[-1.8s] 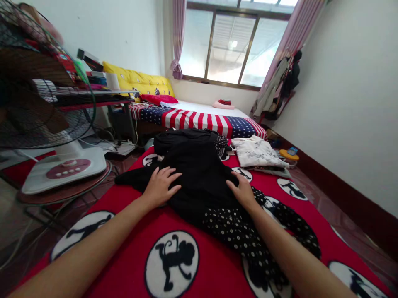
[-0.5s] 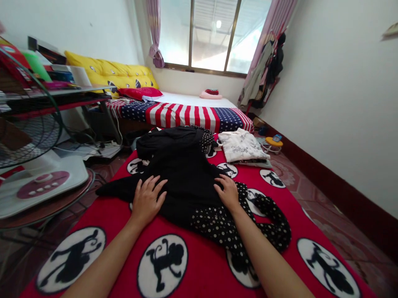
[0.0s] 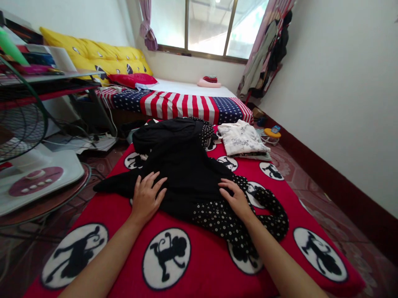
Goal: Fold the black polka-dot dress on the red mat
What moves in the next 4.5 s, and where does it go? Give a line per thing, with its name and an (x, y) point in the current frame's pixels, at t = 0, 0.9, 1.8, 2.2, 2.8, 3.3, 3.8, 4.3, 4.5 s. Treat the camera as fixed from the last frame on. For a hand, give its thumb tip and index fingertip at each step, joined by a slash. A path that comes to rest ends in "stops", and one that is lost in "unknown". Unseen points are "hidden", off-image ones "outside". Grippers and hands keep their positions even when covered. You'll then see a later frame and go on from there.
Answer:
black dress with polka-dot sleeves: (183, 180) (178, 207) (193, 208) (192, 204) (202, 211) (203, 213) (189, 204) stops
left hand: (164, 188)/(166, 178) (159, 285)/(162, 271) (117, 222)/(132, 208) (149, 174)/(151, 172) (193, 204)/(189, 179) (182, 215)/(187, 206) (164, 171)/(166, 169) (176, 179)/(178, 170) (175, 179)/(177, 169)
right hand: (221, 189)/(218, 185) (223, 227)/(220, 233) (264, 206)/(259, 199) (237, 188)/(235, 185) (234, 186)/(231, 185) (234, 187)/(231, 185) (234, 187)/(232, 186) (229, 170)/(229, 165) (209, 181)/(205, 183)

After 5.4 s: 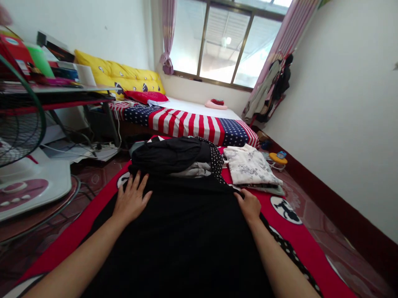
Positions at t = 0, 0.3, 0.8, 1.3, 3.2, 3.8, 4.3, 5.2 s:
black dress with polka-dot sleeves: (187, 232) (185, 228) (187, 243) (188, 243) (181, 248) (176, 250) (175, 245) (170, 242)
left hand: (150, 189)/(147, 173) (150, 189)/(147, 173) (130, 219)/(129, 194) (121, 195)/(125, 181) (133, 186)/(129, 178) (179, 215)/(181, 200) (186, 225)/(188, 207) (186, 226)/(188, 207)
right hand: (236, 191)/(239, 191) (236, 191)/(239, 192) (256, 224)/(253, 208) (264, 209)/(262, 203) unknown

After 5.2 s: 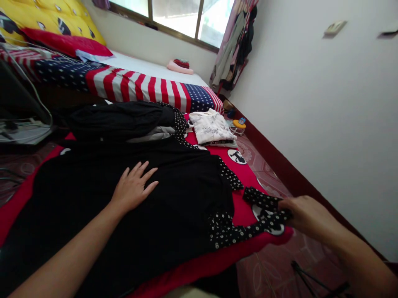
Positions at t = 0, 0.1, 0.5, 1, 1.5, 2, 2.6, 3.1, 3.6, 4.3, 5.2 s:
black dress with polka-dot sleeves: (143, 199) (142, 199) (142, 191) (144, 190) (150, 182) (164, 174) (151, 177) (140, 184) (137, 169) (144, 193) (145, 192)
left hand: (156, 182)/(157, 168) (156, 181)/(156, 168) (105, 160)/(116, 156) (153, 184)/(156, 175) (181, 156)/(188, 147) (186, 132)/(188, 132) (194, 147)/(196, 139) (205, 224)/(210, 199) (184, 162)/(179, 160) (201, 239)/(219, 214) (136, 225)/(141, 208)
right hand: (286, 214)/(281, 212) (286, 188)/(282, 185) (208, 203)/(198, 198) (232, 177)/(233, 175) (238, 190)/(237, 192) (231, 160)/(230, 161) (226, 158)/(224, 158) (239, 196)/(225, 186) (219, 160)/(217, 165) (242, 203)/(231, 194) (230, 189)/(227, 179)

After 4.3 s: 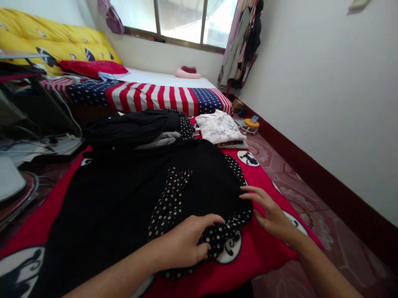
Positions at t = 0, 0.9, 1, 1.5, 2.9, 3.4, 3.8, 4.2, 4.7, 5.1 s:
black dress with polka-dot sleeves: (149, 199) (147, 199) (153, 192) (156, 196) (164, 210) (157, 194) (161, 190) (156, 194) (161, 191) (160, 189)
left hand: (206, 251)/(225, 224) (141, 231)/(147, 214) (136, 260)/(147, 228) outside/(112, 262) unknown
right hand: (254, 211)/(241, 200) (235, 197)/(231, 186) (273, 193)/(280, 187) (232, 221)/(228, 197) (290, 236)/(278, 219) (227, 163)/(220, 157) (243, 182)/(246, 183) (247, 184)/(250, 189) (193, 183)/(193, 184) (192, 185)/(187, 179)

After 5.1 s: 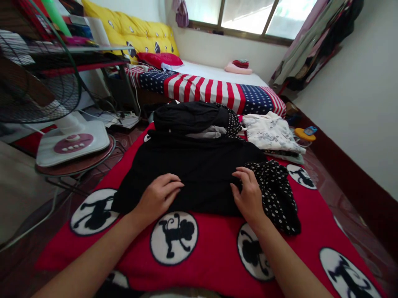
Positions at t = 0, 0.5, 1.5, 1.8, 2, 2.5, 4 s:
left hand: (176, 190)/(181, 183) (158, 206)/(171, 194) (199, 202)/(209, 192) (199, 200)/(207, 189) (177, 180)/(179, 163) (157, 179)/(151, 169) (179, 173)/(181, 169)
right hand: (234, 184)/(230, 177) (222, 213)/(220, 191) (316, 159)/(318, 156) unknown

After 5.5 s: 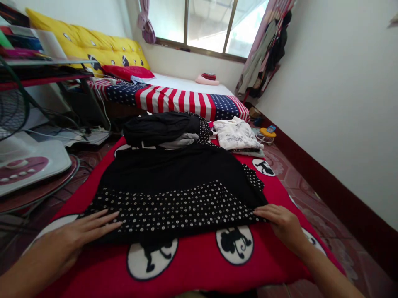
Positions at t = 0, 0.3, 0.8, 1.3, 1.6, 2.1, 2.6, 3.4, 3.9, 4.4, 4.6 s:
black dress with polka-dot sleeves: (177, 190) (182, 193) (180, 191) (180, 191) (181, 190) (176, 191) (177, 191) (180, 199) (182, 201) (179, 202) (180, 205)
left hand: (85, 240)/(118, 225) (121, 230)/(132, 214) (110, 209)/(109, 193) (140, 163)/(141, 154) (154, 155)/(155, 148) (152, 157)/(155, 157) (152, 157)/(155, 156) (153, 161)/(157, 159) (156, 164)/(158, 162) (127, 165)/(135, 162) (118, 188)/(127, 182)
right hand: (274, 216)/(256, 213) (242, 209)/(230, 198) (201, 201)/(195, 192) (203, 202)/(195, 193) (204, 190)/(201, 193) (204, 116)/(204, 116) (208, 109)/(209, 111) (245, 173)/(245, 176) (227, 158)/(226, 160) (222, 172)/(221, 163) (224, 177)/(224, 172)

